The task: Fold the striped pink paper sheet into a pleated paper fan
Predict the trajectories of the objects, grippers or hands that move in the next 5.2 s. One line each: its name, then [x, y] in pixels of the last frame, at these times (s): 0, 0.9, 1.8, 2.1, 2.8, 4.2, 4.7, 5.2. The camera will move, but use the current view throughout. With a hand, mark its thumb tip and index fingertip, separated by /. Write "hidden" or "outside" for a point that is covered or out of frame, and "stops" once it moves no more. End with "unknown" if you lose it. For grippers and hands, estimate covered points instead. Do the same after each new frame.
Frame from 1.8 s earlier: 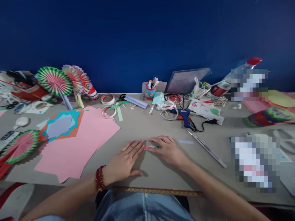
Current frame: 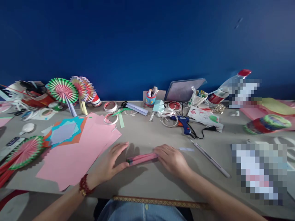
pink pleated paper with green striped edges: [143, 158] [152, 146] [156, 144] [158, 141] [157, 136] [149, 155] [151, 147] [152, 143]
left hand: [128, 162]/[130, 144] [153, 148]/[153, 155] [154, 149]/[154, 155] [153, 148]/[154, 149] [147, 141]/[149, 143] [155, 153]/[161, 152] [150, 144]/[155, 147] [151, 145]/[150, 146]
right hand: [159, 155]/[154, 153] [158, 139]/[154, 145] [159, 140]/[155, 142] [162, 137]/[155, 141] [169, 133]/[164, 134] [154, 150]/[152, 145] [158, 143]/[156, 144] [154, 145]/[153, 141]

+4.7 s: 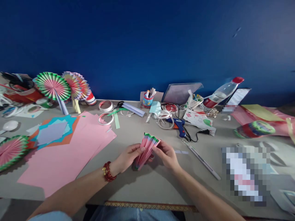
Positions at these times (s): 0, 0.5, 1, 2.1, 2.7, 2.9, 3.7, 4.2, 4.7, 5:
pink pleated paper with green striped edges: [146, 150] [147, 146] [147, 144] [144, 147] [144, 145] [144, 144] [143, 144] stops
left hand: [145, 147]/[150, 150] [146, 148]/[145, 148] [144, 146]/[145, 144] [149, 152]/[147, 145] [145, 149]/[144, 143] [144, 148]/[143, 140] [144, 149]/[144, 142] [144, 150]/[144, 144] [145, 148]/[143, 142] [143, 146]/[143, 141]
right hand: [154, 147]/[151, 147] [149, 148]/[149, 143] [147, 151]/[147, 145] [148, 152]/[147, 145] [150, 152]/[149, 141] [151, 150]/[150, 140] [152, 151]/[150, 140] [150, 147]/[150, 142] [152, 147]/[152, 145] [149, 149]/[148, 142]

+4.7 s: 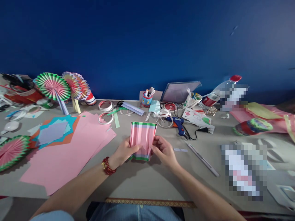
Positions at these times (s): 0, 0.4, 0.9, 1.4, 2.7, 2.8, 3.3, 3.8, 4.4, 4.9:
pink pleated paper with green striped edges: [142, 141] [141, 141] [142, 141] [144, 140] [144, 140] [145, 141] [145, 144] [142, 152] [142, 148] [143, 152]
left hand: [144, 146]/[143, 140] [143, 144]/[143, 139] [141, 146]/[141, 144] [142, 145]/[142, 142] [144, 147]/[143, 141] [144, 148]/[143, 142] [144, 148]/[146, 145] unknown
right hand: [151, 145]/[151, 143] [148, 147]/[147, 140] [150, 143]/[151, 142] [152, 145]/[154, 145] [152, 145]/[152, 144] [151, 145]/[152, 144] [154, 145]/[153, 150] [147, 151]/[147, 154] [151, 147]/[155, 156] [152, 150]/[153, 155]

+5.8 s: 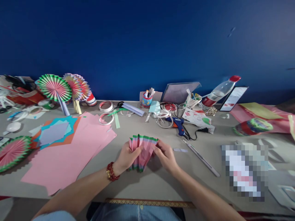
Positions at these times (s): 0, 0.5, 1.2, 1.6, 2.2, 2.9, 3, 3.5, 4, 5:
pink pleated paper with green striped edges: [142, 152] [145, 143] [142, 142] [142, 142] [144, 139] stops
left hand: [144, 147]/[141, 151] [147, 149]/[145, 150] [146, 146]/[148, 145] [145, 147]/[147, 145] [146, 151]/[145, 147] [141, 151]/[140, 151] [141, 151]/[140, 151] [142, 150]/[141, 151] [145, 152]/[141, 151] [144, 147]/[144, 147]
right hand: [153, 146]/[153, 152] [150, 147]/[149, 146] [149, 154]/[148, 149] [149, 155]/[149, 151] [149, 152]/[149, 148] [149, 153]/[149, 148] [149, 153]/[149, 149] [148, 153]/[149, 148] [149, 153]/[149, 147] [149, 153]/[145, 151]

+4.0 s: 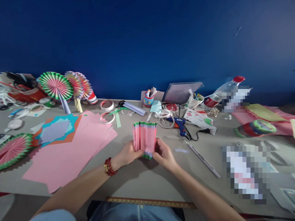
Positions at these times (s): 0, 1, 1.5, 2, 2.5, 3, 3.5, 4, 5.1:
right hand: [151, 153]/[150, 147] [150, 153]/[147, 151] [149, 152]/[147, 151] [149, 152]/[148, 152] [149, 153]/[147, 153] [150, 151]/[149, 150] [147, 152]/[147, 146] [146, 154]/[146, 145] [149, 151]/[147, 140]

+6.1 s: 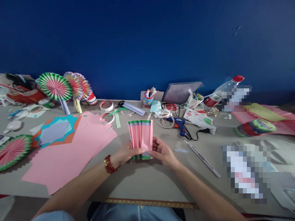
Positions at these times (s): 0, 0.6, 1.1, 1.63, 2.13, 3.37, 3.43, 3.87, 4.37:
pink pleated paper with green striped edges: [142, 139] [146, 141] [135, 128] [142, 128] [139, 136] [140, 135] [140, 134] [137, 133] [145, 138]
left hand: [146, 150]/[149, 145] [145, 149]/[146, 149] [136, 132]/[133, 137] [135, 124]/[138, 124] [129, 134]/[137, 129] [146, 144]/[144, 144] [145, 144]/[144, 146] [143, 142]/[143, 142] unknown
right hand: [149, 152]/[147, 142] [150, 151]/[148, 149] [150, 145]/[149, 144] [151, 145]/[149, 146] [166, 135]/[165, 137] [151, 146]/[153, 149] [151, 146]/[153, 149] [150, 153]/[149, 151] [151, 148]/[153, 149]

